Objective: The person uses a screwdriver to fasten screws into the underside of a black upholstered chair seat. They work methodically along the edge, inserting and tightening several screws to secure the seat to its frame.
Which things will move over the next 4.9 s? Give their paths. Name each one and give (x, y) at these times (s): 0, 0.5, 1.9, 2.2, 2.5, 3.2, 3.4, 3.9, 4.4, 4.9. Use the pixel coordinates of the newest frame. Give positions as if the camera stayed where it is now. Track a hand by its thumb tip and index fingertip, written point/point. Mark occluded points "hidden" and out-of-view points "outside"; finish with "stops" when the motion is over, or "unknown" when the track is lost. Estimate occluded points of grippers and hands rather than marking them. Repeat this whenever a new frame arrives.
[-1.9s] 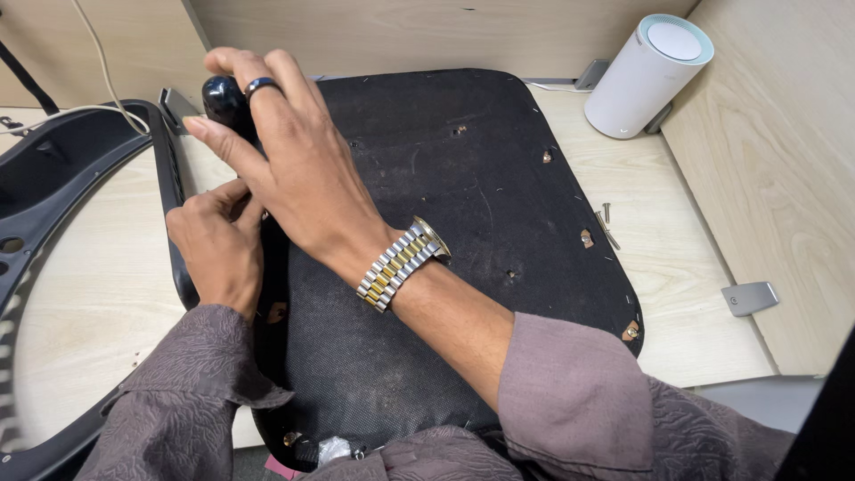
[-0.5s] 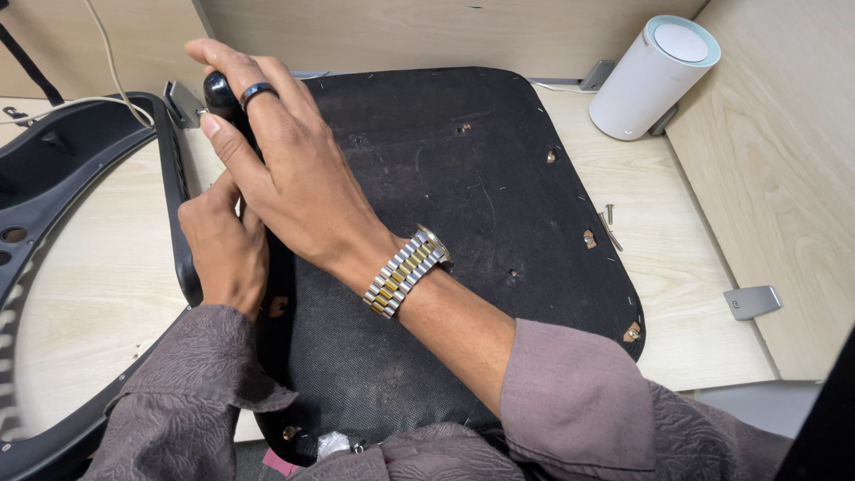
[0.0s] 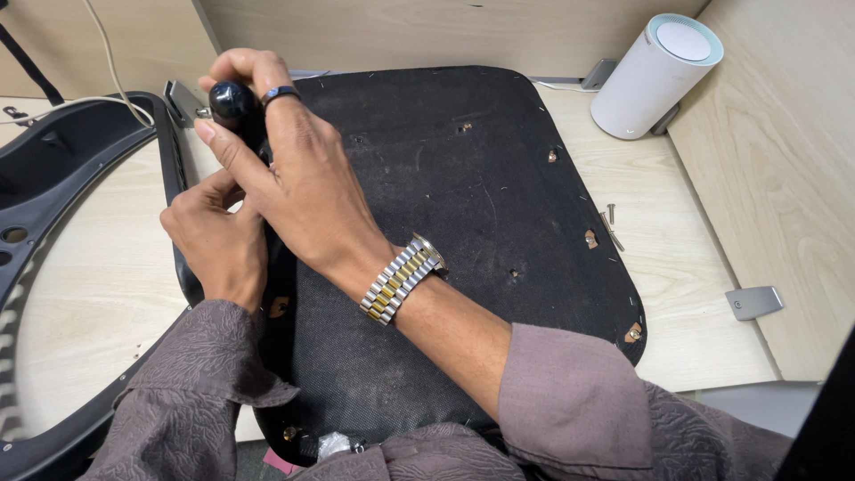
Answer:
black-handled screwdriver: (242, 120) (234, 107) (253, 137) (230, 122) (250, 141) (233, 102) (228, 112) (215, 114) (239, 113) (254, 111)
left hand: (266, 173)/(255, 164) (263, 200)/(261, 176) (268, 197)/(256, 187) (267, 196)/(255, 185) (268, 194)/(257, 180) (273, 199)/(267, 182) (267, 198)/(261, 181) (268, 196)/(267, 187) (265, 184)/(256, 174) (264, 184)/(257, 168)
right hand: (206, 130)/(221, 85) (209, 130)/(213, 61) (235, 124)/(228, 63) (214, 136)/(195, 75) (232, 120)/(222, 54) (210, 116)/(196, 48) (209, 129)/(193, 71) (199, 137)/(178, 76) (199, 121)/(199, 54) (211, 110)/(219, 57)

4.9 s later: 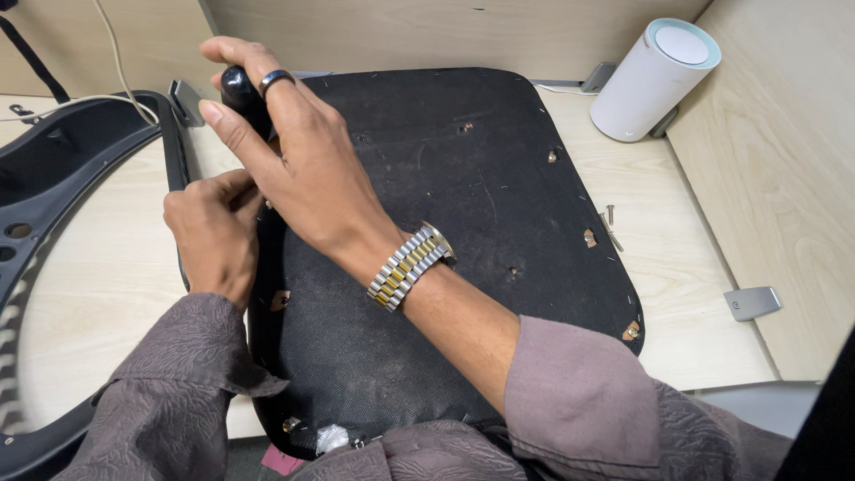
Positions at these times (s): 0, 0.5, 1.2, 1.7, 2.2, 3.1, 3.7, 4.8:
black-handled screwdriver: (250, 110) (236, 112) (375, 168) (419, 216) (384, 231) (395, 228) (427, 218) (432, 244)
metal screw: hidden hidden (278, 206) (287, 201) (279, 195) (360, 208) hidden (418, 230)
left hand: (261, 184)/(253, 167) (262, 189)/(262, 174) (270, 192)/(263, 182) (292, 205)/(281, 191) (281, 199)/(271, 200) (356, 217)/(342, 223) (416, 220)/(407, 221) (401, 234)/(397, 226)
right hand: (207, 109)/(214, 55) (203, 122)/(202, 63) (397, 128)/(412, 132) (449, 187)/(465, 196) (406, 227)/(429, 225) (414, 230)/(430, 202) (418, 229)/(420, 212) (405, 244)/(413, 229)

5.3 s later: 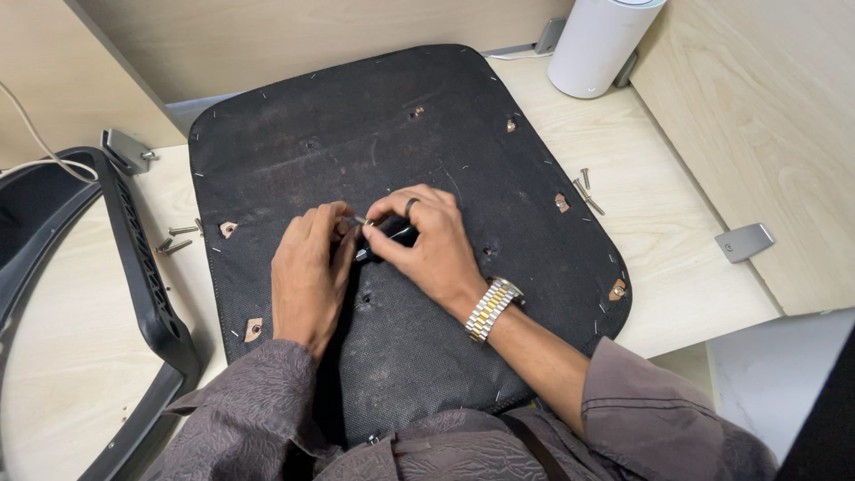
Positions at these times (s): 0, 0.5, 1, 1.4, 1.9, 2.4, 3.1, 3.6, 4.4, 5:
black-handled screwdriver: (370, 250) (370, 250) (370, 250) (370, 250) (370, 250) (342, 242) (284, 306) (197, 409) (147, 422) (140, 424)
black upholstered chair seat: (401, 234) (401, 234) (401, 234) (383, 225) (381, 219) (356, 231) (351, 246) stops
metal screw: (361, 220) (609, 195) (602, 207) (595, 218) (585, 237) stops
left hand: (355, 232)/(345, 212) (356, 229)/(351, 223) (393, 261)/(362, 240) (378, 275)/(354, 239) (316, 320)/(270, 285) (256, 391)/(234, 363) (261, 415)/(252, 402) (252, 440)/(255, 408) (266, 428)/(251, 408) (263, 433)/(244, 412)
right hand: (366, 230)/(372, 222) (605, 201)/(613, 197) (613, 214)/(611, 212) (562, 205)/(560, 200) (398, 243)/(412, 216) (354, 210)/(384, 177) (317, 255)/(330, 225) (207, 356)/(203, 280) (155, 448)/(97, 362) (149, 459)/(77, 371)

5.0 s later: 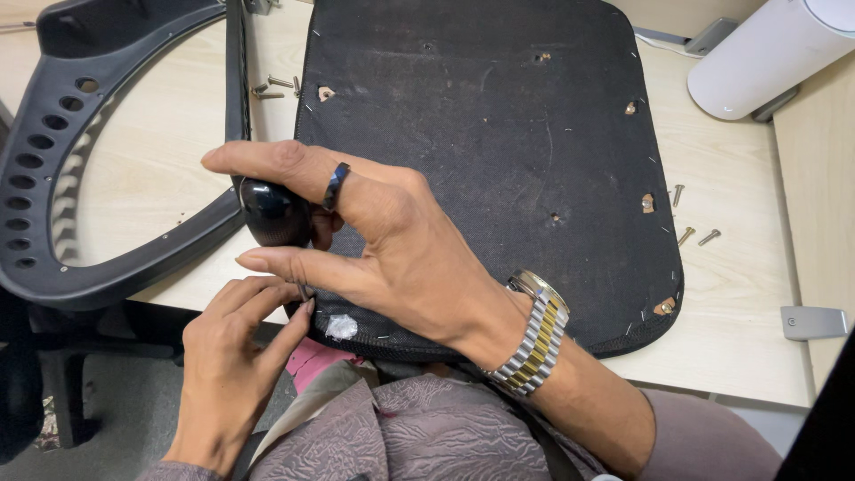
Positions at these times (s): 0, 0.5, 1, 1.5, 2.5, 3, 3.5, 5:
black-handled screwdriver: (282, 224) (264, 234) (233, 246) (215, 253) (179, 268) (164, 295) (210, 253) (242, 198)
left hand: (306, 312)/(294, 287) (300, 313)/(292, 289) (291, 315)/(288, 303) (290, 310)/(267, 282) (284, 309)/(282, 299) (279, 310)/(262, 280) (285, 312)/(265, 305) (291, 299)/(283, 276)
right hand: (250, 272)/(223, 168) (238, 281)/(195, 181) (202, 287)/(162, 230) (193, 260)/(201, 328) (173, 220)/(151, 295) (142, 260)/(157, 331) (186, 298)/(158, 221) (223, 246)/(211, 165)

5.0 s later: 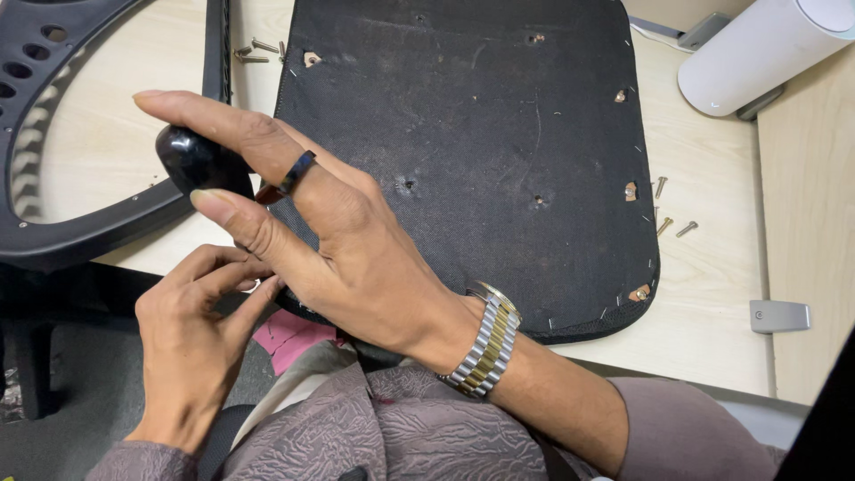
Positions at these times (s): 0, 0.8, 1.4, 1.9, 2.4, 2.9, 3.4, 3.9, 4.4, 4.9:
black-handled screwdriver: (224, 179) (202, 205) (198, 203) (230, 191) (241, 242) (224, 237) (195, 188) (231, 180) (219, 176) (204, 179)
left hand: (275, 286)/(267, 261) (276, 293)/(264, 267) (268, 283)/(259, 258) (271, 287)/(243, 256) (248, 285)/(234, 262) (250, 261)/(247, 241) (255, 255)/(242, 249) (269, 261)/(260, 252) (268, 274)/(267, 249) (274, 275)/(268, 262)
right hand: (201, 233)/(189, 140) (184, 260)/(155, 172) (205, 245)/(159, 174) (204, 224)/(208, 168) (246, 237)/(224, 210) (216, 229)/(198, 199) (220, 204)/(197, 177) (199, 208)/(170, 177) (221, 206)/(167, 195) (163, 193)/(151, 200)

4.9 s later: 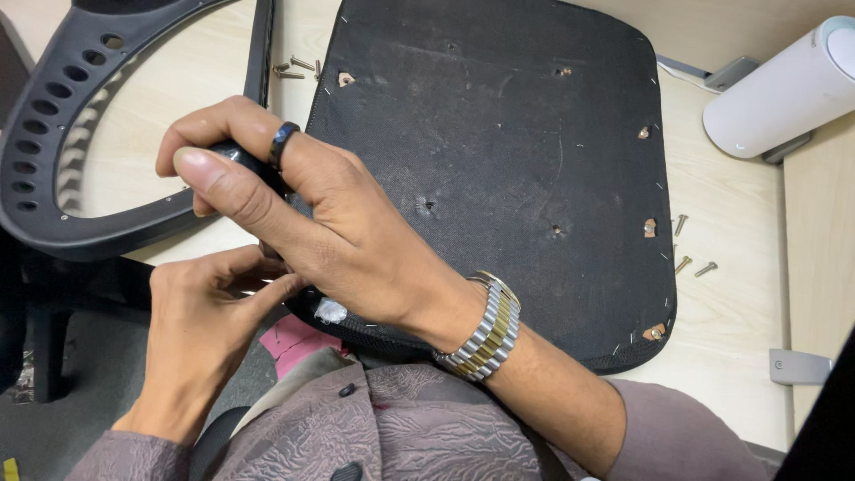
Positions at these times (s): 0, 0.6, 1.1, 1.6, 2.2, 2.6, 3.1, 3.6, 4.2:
black-handled screwdriver: (248, 171) (255, 231) (273, 228) (264, 242) (256, 205) (238, 263) (241, 242) (240, 188) (246, 184)
left hand: (295, 277)/(291, 264) (298, 286)/(292, 269) (272, 285)/(274, 286) (269, 272)/(232, 263) (255, 284)/(221, 277) (270, 281)/(269, 281) (256, 281)/(258, 279) (256, 265)/(244, 242) (261, 265)/(243, 245)
right hand: (211, 179)/(195, 188) (204, 154)/(201, 212) (252, 156)/(248, 248) (241, 175)/(231, 251) (175, 185)/(162, 244) (158, 187)/(230, 298) (204, 166)/(253, 290) (217, 212)/(167, 211) (213, 194)/(170, 211)

